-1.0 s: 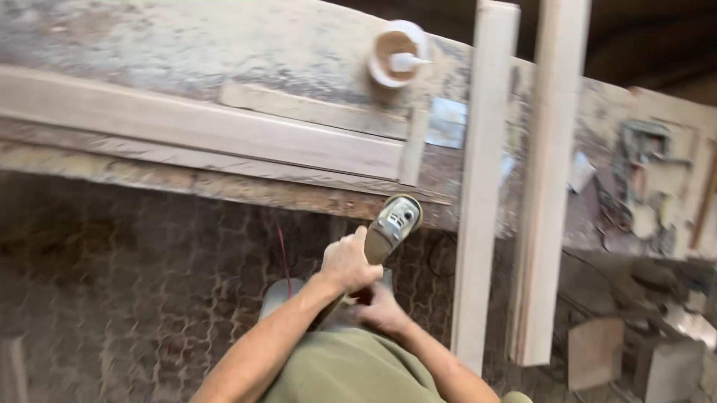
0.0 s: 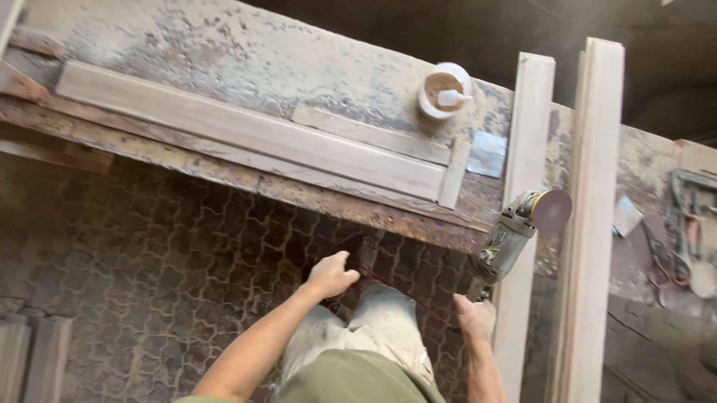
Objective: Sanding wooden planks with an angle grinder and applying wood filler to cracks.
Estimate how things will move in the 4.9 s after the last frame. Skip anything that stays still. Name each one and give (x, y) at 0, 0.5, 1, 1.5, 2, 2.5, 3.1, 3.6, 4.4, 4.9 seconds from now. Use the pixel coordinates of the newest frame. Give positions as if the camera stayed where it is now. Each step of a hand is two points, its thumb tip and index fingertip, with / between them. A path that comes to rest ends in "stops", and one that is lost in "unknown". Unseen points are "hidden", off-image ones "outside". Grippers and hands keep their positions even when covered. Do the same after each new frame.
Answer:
angle grinder with sanding disc: (506, 243) (492, 202) stops
pale wooden plank: (249, 131) (249, 131) (253, 131) (157, 189) (96, 66) outside outside hidden hidden hidden
red power cord: (403, 296) (375, 273) (351, 255) stops
left hand: (353, 274)/(343, 256) (256, 189)/(249, 173) (252, 133)/(255, 126) (125, 194)/(143, 170) (55, 158)/(35, 151) (11, 58)/outside (34, 54)/(20, 59) (138, 108)/(125, 101) (283, 179)/(272, 158) (297, 180)/(280, 166)
right hand: (460, 298)/(461, 302) (459, 266)/(482, 280) (386, 244)/(391, 250) (244, 184)/(246, 184) (139, 148)/(158, 145) (226, 219)/(239, 222) (210, 266)/(226, 269) (218, 274)/(232, 276) (243, 359)/(241, 358) (435, 341)/(459, 345)

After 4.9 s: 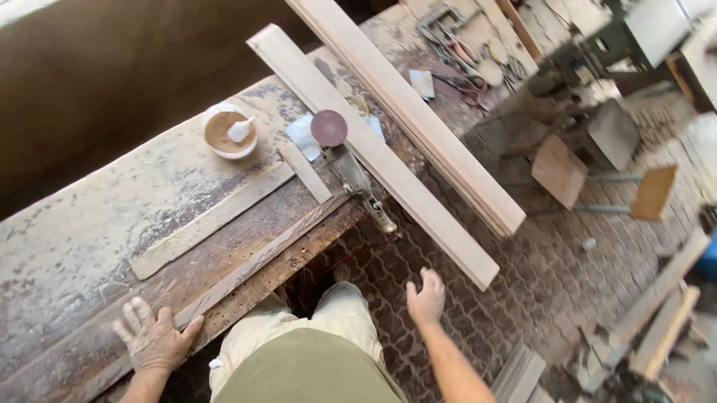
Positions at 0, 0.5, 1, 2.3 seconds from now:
pale wooden plank: (375, 157) (378, 158) (334, 152) (126, 324)
left hand: (198, 319)/(170, 325) (278, 343)/(259, 349) (305, 284)/(288, 291) (86, 380)/(69, 371)
right hand: (409, 286)/(423, 271) (424, 221)/(419, 195) (426, 248)/(421, 201) (221, 265)/(192, 256)

